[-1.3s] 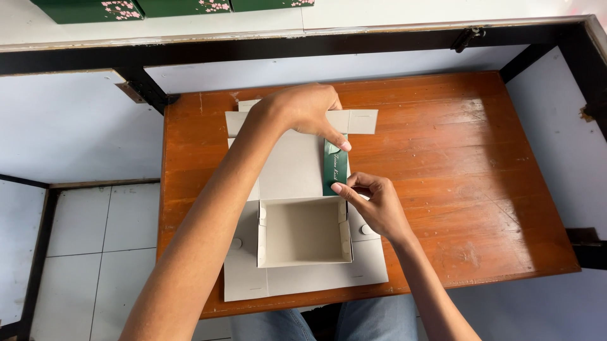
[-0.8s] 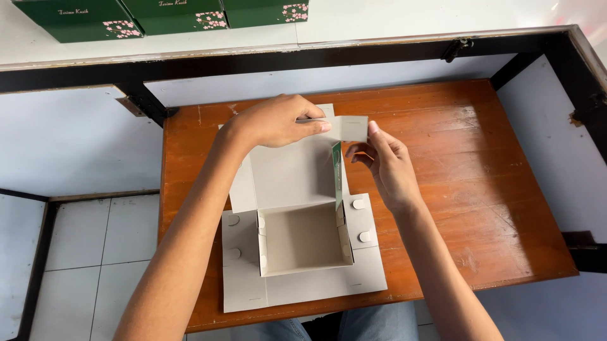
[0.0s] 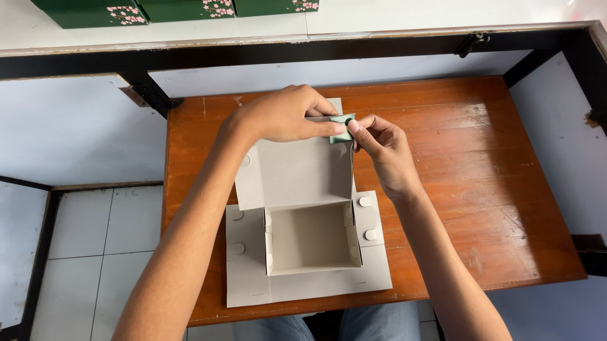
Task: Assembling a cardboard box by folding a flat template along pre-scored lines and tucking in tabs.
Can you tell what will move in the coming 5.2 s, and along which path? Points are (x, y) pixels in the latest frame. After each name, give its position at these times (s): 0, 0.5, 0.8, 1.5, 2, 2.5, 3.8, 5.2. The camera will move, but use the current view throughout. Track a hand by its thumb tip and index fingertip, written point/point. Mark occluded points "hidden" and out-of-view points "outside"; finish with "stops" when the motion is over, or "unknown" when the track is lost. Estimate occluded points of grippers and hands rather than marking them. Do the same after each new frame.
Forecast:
green and grey cardboard box with hinged lid: (308, 200) (306, 195) (304, 196) (300, 200) (301, 199) (292, 198) (289, 193) (302, 198)
left hand: (335, 131)/(341, 123) (334, 120)/(329, 78) (219, 144)/(237, 138) (240, 166)/(273, 174) (270, 163)/(277, 170) (258, 146)/(254, 175) (257, 122)/(267, 131) (303, 182)/(301, 172)
right hand: (350, 122)/(348, 132) (351, 121)/(350, 122) (377, 116)/(352, 120) (343, 147)/(350, 121) (346, 148)/(344, 124) (347, 148)/(344, 123) (351, 150)/(346, 120) (347, 178)/(349, 149)

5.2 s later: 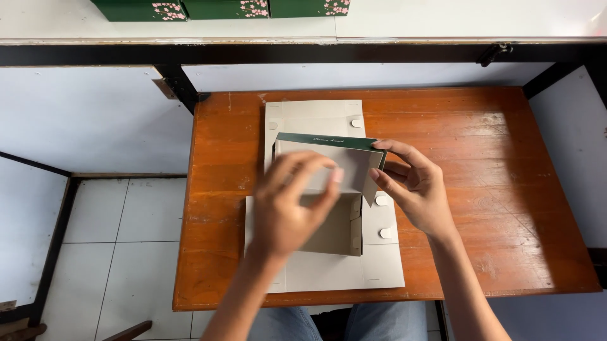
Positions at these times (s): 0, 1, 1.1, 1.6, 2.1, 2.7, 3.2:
left hand: (335, 173)/(335, 164) (371, 170)/(375, 170) (368, 171)/(372, 170) (373, 174)/(371, 172) (375, 178)/(373, 178) (374, 176)/(375, 176) (366, 195)/(385, 177)
right hand: (372, 175)/(377, 147) (381, 175)/(383, 165) (390, 169)/(383, 169) (377, 172)/(376, 169) (381, 171)/(377, 173) (386, 172)/(377, 164) (382, 172)/(378, 170)

